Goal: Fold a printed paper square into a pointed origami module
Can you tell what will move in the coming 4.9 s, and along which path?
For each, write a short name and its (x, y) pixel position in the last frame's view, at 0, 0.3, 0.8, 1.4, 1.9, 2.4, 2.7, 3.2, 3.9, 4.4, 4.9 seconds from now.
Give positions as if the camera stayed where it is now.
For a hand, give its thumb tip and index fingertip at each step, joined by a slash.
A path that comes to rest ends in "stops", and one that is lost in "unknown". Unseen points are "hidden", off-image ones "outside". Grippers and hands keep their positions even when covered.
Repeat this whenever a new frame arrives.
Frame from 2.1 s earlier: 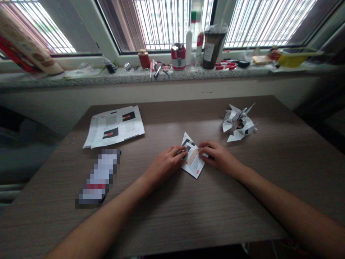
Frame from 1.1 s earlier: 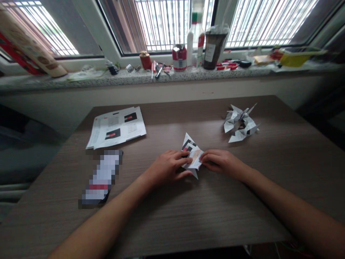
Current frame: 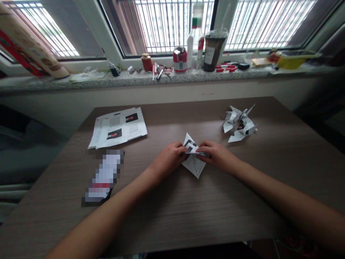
folded printed paper: (194, 156) (193, 157) (193, 155) (192, 150) (191, 149) (193, 152) (194, 156) (192, 156) (192, 157) stops
left hand: (188, 156)/(189, 155) (187, 155)/(189, 155) (185, 151)/(187, 153) (185, 149)/(186, 146) (186, 137)/(188, 131) (182, 142)/(183, 138) (181, 151)/(183, 146) (188, 153)/(188, 147) (187, 151)/(185, 149) (188, 151)/(188, 150) (188, 152)/(187, 152)
right hand: (198, 157)/(195, 155) (198, 152)/(196, 153) (197, 150)/(196, 151) (195, 150)/(193, 145) (194, 152)/(198, 149) (196, 153)/(196, 144) (198, 152)/(194, 145) (197, 150)/(195, 147) (197, 153)/(195, 151) (198, 153)/(196, 153) (198, 154)/(197, 154)

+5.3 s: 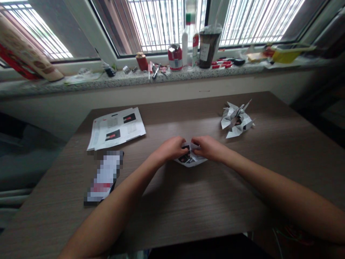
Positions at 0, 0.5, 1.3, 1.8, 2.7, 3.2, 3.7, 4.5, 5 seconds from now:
folded printed paper: (191, 156) (191, 155) (191, 155) (192, 160) (195, 167) (194, 163) stops
left hand: (186, 150)/(184, 151) (185, 151)/(187, 148) (182, 153)/(186, 147) (187, 145)/(189, 153) (188, 154)/(189, 155) (181, 151)/(185, 148) (190, 178)/(194, 161) (184, 171)/(190, 162) (185, 162)/(187, 159)
right hand: (196, 151)/(196, 151) (196, 151)/(194, 151) (197, 153)/(193, 149) (196, 149)/(196, 150) (198, 155)/(192, 156) (200, 153)/(194, 153) (206, 158)/(199, 156) (205, 160)/(199, 159) (200, 157)/(199, 157)

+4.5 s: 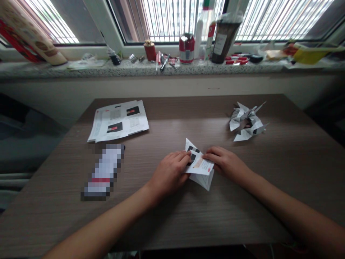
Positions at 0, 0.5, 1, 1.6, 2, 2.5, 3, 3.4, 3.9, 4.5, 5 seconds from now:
folded printed paper: (199, 165) (199, 165) (198, 162) (196, 158) (198, 161) (199, 163) (199, 163) (198, 161) stops
left hand: (186, 172)/(193, 163) (188, 162)/(190, 159) (190, 156)/(186, 157) (189, 142)/(186, 133) (190, 141)/(187, 140) (188, 154)/(186, 151) (191, 156)/(189, 154) (194, 154)/(193, 153) (192, 152)/(193, 152) (194, 160)/(196, 152) (199, 157)/(197, 151)
right hand: (209, 162)/(202, 160) (203, 158)/(203, 159) (201, 156)/(203, 156) (201, 157)/(203, 155) (201, 156)/(200, 150) (201, 155)/(197, 150) (205, 157)/(200, 154) (205, 154)/(201, 153) (204, 154)/(200, 152) (200, 161)/(201, 154) (202, 153)/(200, 150)

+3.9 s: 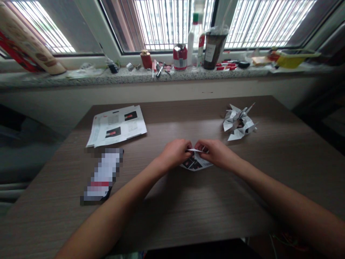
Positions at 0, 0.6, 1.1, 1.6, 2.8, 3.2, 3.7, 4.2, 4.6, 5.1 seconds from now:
folded printed paper: (195, 160) (194, 160) (194, 160) (196, 165) (197, 165) (194, 166) (194, 175) (196, 178) (198, 167) (198, 154)
left hand: (189, 153)/(190, 153) (192, 160)/(193, 153) (196, 157)/(193, 151) (193, 149)/(191, 154) (193, 151)/(192, 154) (192, 152)/(191, 156) (195, 159)/(194, 162) (197, 161)/(196, 164) (194, 149)/(197, 146) (185, 149)/(191, 146)
right hand: (201, 154)/(197, 152) (197, 160)/(197, 153) (199, 153)/(196, 151) (199, 154)/(199, 152) (204, 146)/(205, 149) (210, 142)/(206, 150) (202, 157)/(202, 160) (199, 161)/(201, 164) (203, 152)/(204, 157) (207, 148)/(208, 152)

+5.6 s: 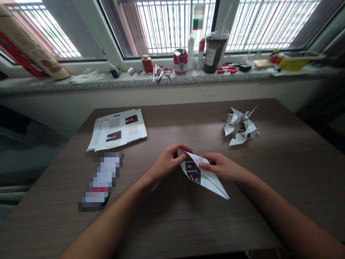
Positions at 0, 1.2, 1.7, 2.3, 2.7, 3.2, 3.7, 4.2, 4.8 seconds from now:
folded printed paper: (201, 173) (201, 171) (201, 170) (199, 171) (199, 171) (202, 169) (201, 180) (203, 186) (205, 182)
left hand: (188, 154)/(192, 153) (184, 147)/(187, 148) (188, 149)/(190, 148) (186, 148)/(187, 148) (185, 146)/(187, 149) (191, 156)/(192, 158) (196, 165)/(195, 168) (198, 170)/(195, 173) (192, 164)/(190, 166)
right hand: (199, 166)/(198, 168) (199, 163)/(197, 166) (200, 163)/(197, 165) (200, 164)/(197, 165) (201, 163)/(197, 165) (202, 158)/(204, 163) (200, 166)/(201, 171) (199, 169)/(204, 176) (201, 165)/(203, 172)

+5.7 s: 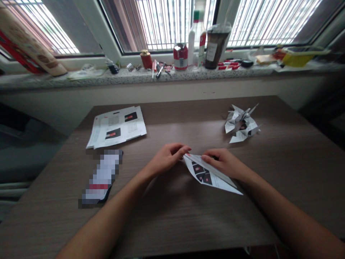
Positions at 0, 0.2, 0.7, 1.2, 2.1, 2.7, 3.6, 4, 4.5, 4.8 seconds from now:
folded printed paper: (208, 173) (207, 176) (204, 169) (198, 159) (196, 154) (203, 161) (202, 156) (200, 158) stops
left hand: (189, 149)/(191, 152) (193, 160)/(193, 162) (191, 157)/(190, 160) (184, 153)/(185, 154) (192, 166)/(197, 159) (199, 174)/(206, 166) (201, 168)/(205, 159) (190, 153)/(192, 149) (189, 154)/(193, 152) (191, 153)/(193, 152)
right hand: (202, 157)/(203, 165) (200, 160)/(201, 167) (203, 158)/(203, 164) (216, 142)/(210, 141) (203, 160)/(200, 159) (206, 151)/(199, 148) (208, 155)/(205, 154) (204, 153)/(200, 152) stops

